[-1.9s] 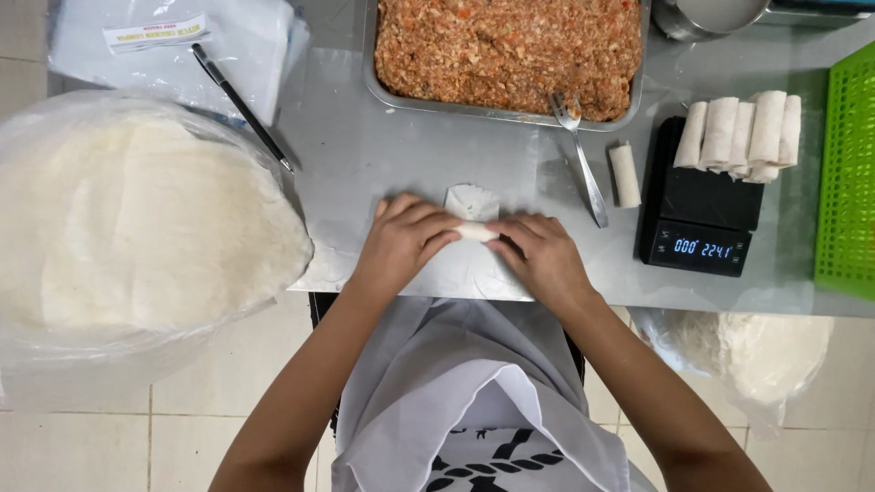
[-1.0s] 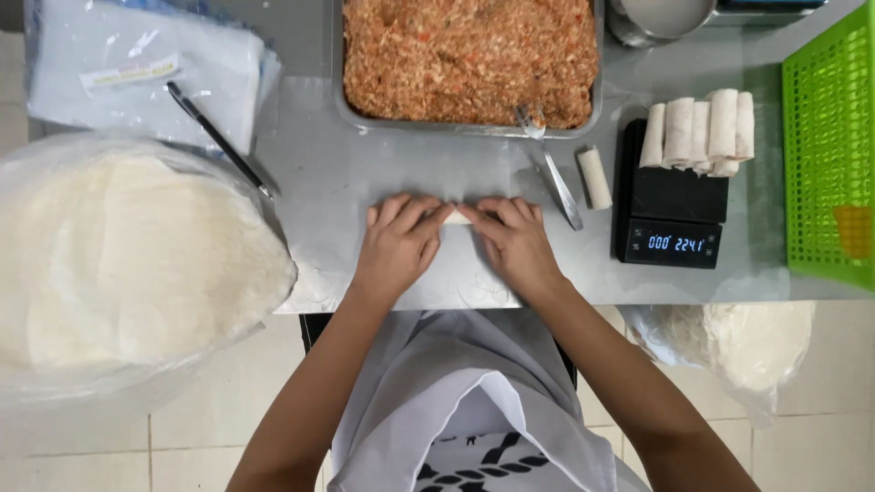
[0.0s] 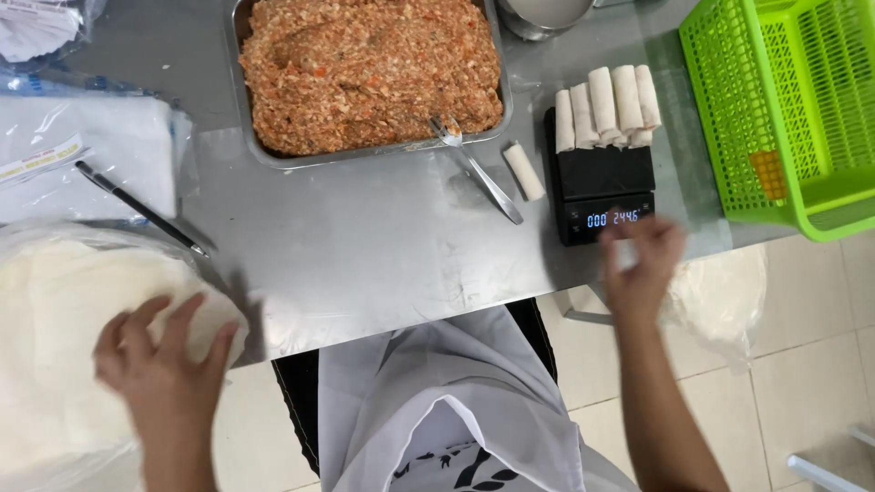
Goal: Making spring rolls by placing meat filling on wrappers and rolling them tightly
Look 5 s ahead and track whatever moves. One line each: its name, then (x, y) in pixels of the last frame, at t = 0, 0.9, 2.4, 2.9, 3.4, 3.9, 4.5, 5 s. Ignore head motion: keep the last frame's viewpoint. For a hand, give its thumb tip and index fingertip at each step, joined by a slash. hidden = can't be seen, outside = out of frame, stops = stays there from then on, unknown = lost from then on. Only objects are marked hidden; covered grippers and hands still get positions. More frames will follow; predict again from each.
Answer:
spring roll: (524, 172) (524, 172) (489, 232) (407, 247) (399, 243) (651, 188) (634, 173) (634, 173)
spring roll wrapper: hidden hidden hidden hidden hidden (162, 330) (340, 268) (370, 275)
left hand: (229, 320)/(208, 301) (573, 124)/(563, 90) (495, 257)/(490, 180) (290, 294)/(251, 258) (220, 334)/(197, 324) (69, 359)/(63, 349) (371, 323)/(367, 318) (334, 276)/(332, 280)
right hand: (599, 233)/(606, 220) (645, 89)/(647, 62) (632, 277)/(650, 231) (633, 269)/(652, 216) (410, 287)/(413, 235) (640, 215)/(661, 198) (521, 283)/(509, 276) (411, 265)/(413, 242)

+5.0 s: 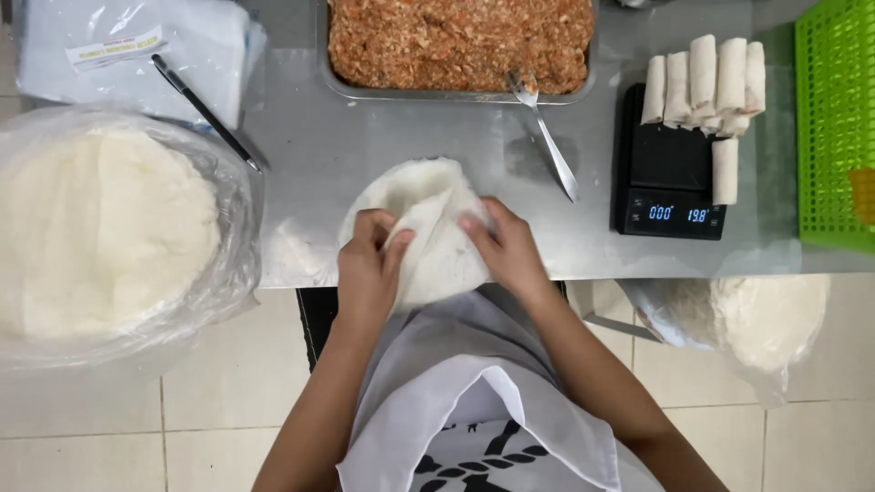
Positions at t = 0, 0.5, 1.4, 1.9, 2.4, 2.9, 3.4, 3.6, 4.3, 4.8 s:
metal fork: (545, 137) (545, 137) (545, 137) (545, 137) (545, 137) (516, 96) (520, 102) (486, 205) (484, 189) (573, 126)
spring roll wrapper: (424, 232) (431, 219) (442, 250) (445, 253) (438, 178) (438, 178) (438, 178) (438, 178) (438, 178) (427, 193)
spring roll wrapper: hidden hidden (419, 227) (411, 255) (148, 253) hidden hidden hidden hidden hidden
right hand: (464, 231)/(470, 209) (494, 222)/(483, 201) (479, 236)/(474, 208) (462, 207)/(461, 198) (526, 153)/(552, 104) (558, 126)/(529, 104) (554, 125)/(526, 113) (521, 215)/(497, 199) (513, 208)/(489, 188) (595, 159)/(572, 133)

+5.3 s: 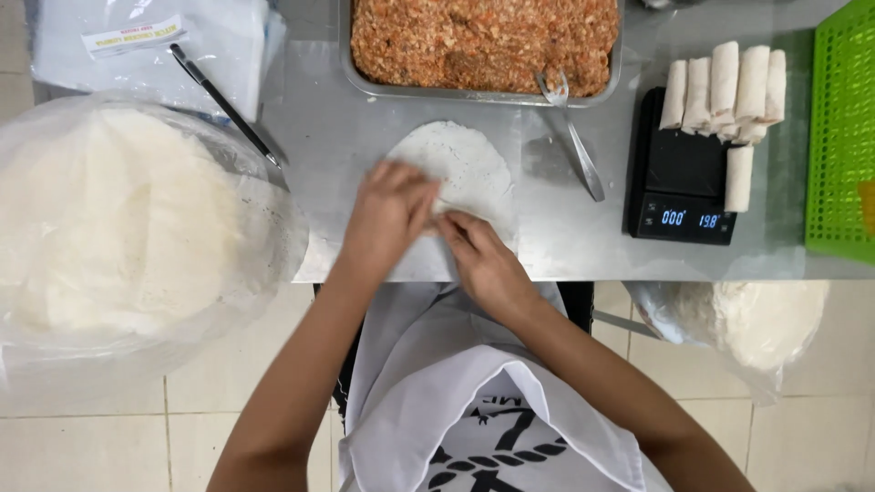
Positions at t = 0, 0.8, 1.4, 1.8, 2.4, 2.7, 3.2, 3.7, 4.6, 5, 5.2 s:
spring roll wrapper: (451, 180) (433, 200) (464, 188) (452, 183) (453, 224) (451, 225) (460, 230) (453, 225) (457, 205) (475, 250) (595, 224)
left hand: (435, 200)/(439, 190) (384, 238)/(397, 224) (451, 230)/(476, 208) (460, 241)/(468, 225) (449, 272)/(470, 265) (459, 273)/(471, 264) (451, 265)/(455, 255) (447, 229)/(440, 230) (442, 221)/(457, 200) (464, 241)/(451, 239) (315, 234)/(314, 215)
right hand: (449, 248)/(438, 230) (416, 235)/(407, 220) (483, 237)/(482, 231) (517, 165)/(518, 126) (495, 235)/(474, 162) (457, 256)/(433, 195) (474, 260)/(467, 251) (464, 243)/(463, 232) (480, 228)/(465, 204) (482, 261)/(478, 235) (595, 244)/(604, 220)

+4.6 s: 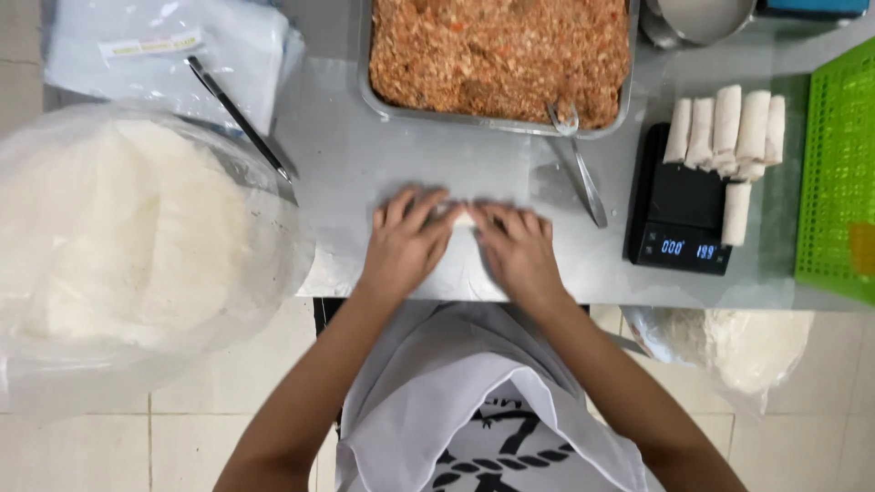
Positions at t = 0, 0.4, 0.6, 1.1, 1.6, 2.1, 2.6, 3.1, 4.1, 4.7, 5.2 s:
metal fork: (578, 163) (578, 163) (578, 163) (578, 163) (599, 151) (566, 97) (494, 221) (507, 211) (569, 157) stops
spring roll wrapper: (463, 217) (480, 263) (597, 244) (718, 193) stops
spring roll wrapper: hidden hidden hidden (422, 246) (464, 194) (464, 194) (464, 194) (464, 194) (452, 206) (437, 231) (461, 214)
left hand: (447, 232)/(464, 212) (469, 253)/(455, 251) (319, 239)/(319, 220) (287, 264)/(280, 249) (436, 247)/(447, 225) (426, 195)/(424, 167) (441, 264)/(443, 243) (446, 258)/(446, 254) (444, 225)/(442, 216) (397, 247)/(402, 237) (448, 247)/(467, 248)
right hand: (485, 240)/(470, 216) (485, 273)/(482, 248) (596, 263)/(606, 239) (703, 194)/(720, 185) (606, 183)/(603, 167) (598, 119)/(570, 114) (524, 241)/(504, 223) (527, 222)/(508, 207) (458, 261)/(448, 234) (419, 261)/(413, 253) (492, 255)/(490, 230)

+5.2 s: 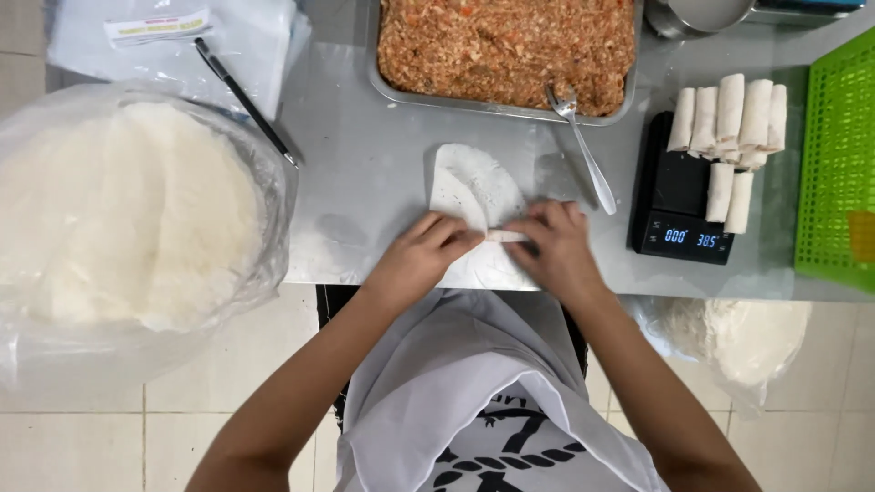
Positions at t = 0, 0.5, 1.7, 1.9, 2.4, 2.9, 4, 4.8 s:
spring roll wrapper: (477, 198) (471, 188) (465, 224) (461, 227) (470, 226) (469, 221) (486, 189) (707, 184)
left hand: (458, 235)/(478, 237) (445, 235)/(465, 195) (475, 275)/(480, 262) (475, 276)/(475, 267) (457, 263)/(457, 252) (453, 245)/(452, 237) (467, 206)/(477, 182) (206, 223)/(197, 229)
right hand: (500, 246)/(499, 220) (477, 238)/(470, 202) (467, 252)/(444, 192) (464, 251)/(443, 186) (473, 259)/(471, 247) (477, 243)/(474, 231) (492, 201)/(486, 179) (686, 196)/(701, 192)

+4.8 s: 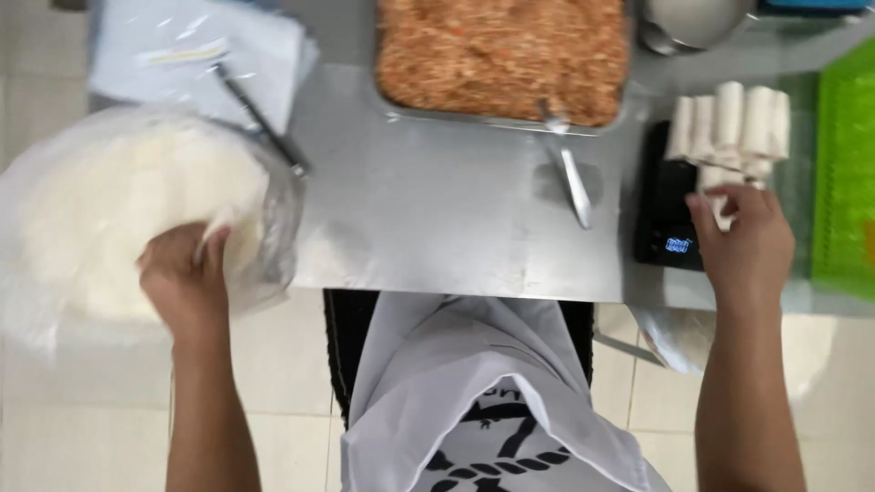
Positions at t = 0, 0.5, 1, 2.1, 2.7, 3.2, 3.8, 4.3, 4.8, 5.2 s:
metal fork: (567, 161) (567, 161) (567, 161) (567, 161) (574, 154) (594, 150) (573, 117) (496, 222) (505, 192) (575, 143)
spring roll wrapper: (205, 230) (441, 205) (438, 203) (473, 212) (492, 213) (459, 190) (455, 188) (455, 188) (455, 188) (452, 169)
spring roll wrapper: hidden hidden hidden (471, 189) (182, 233) (169, 207) stops
left hand: (227, 224)/(218, 229) (384, 238)/(356, 207) (490, 250)/(483, 237) (468, 227)/(465, 217) (103, 223)/(112, 257) (460, 251)/(465, 235) (454, 214)/(453, 186) (455, 266)/(455, 254) (436, 276)/(447, 267) (442, 187)/(443, 176)
right hand: (694, 206)/(709, 202) (506, 235)/(480, 231) (495, 239)/(495, 222) (514, 241)/(511, 211) (562, 189)/(564, 178) (608, 203)/(605, 168) (607, 136)/(580, 126) (532, 243)/(509, 227) (548, 214)/(521, 199) (465, 203)/(456, 196)

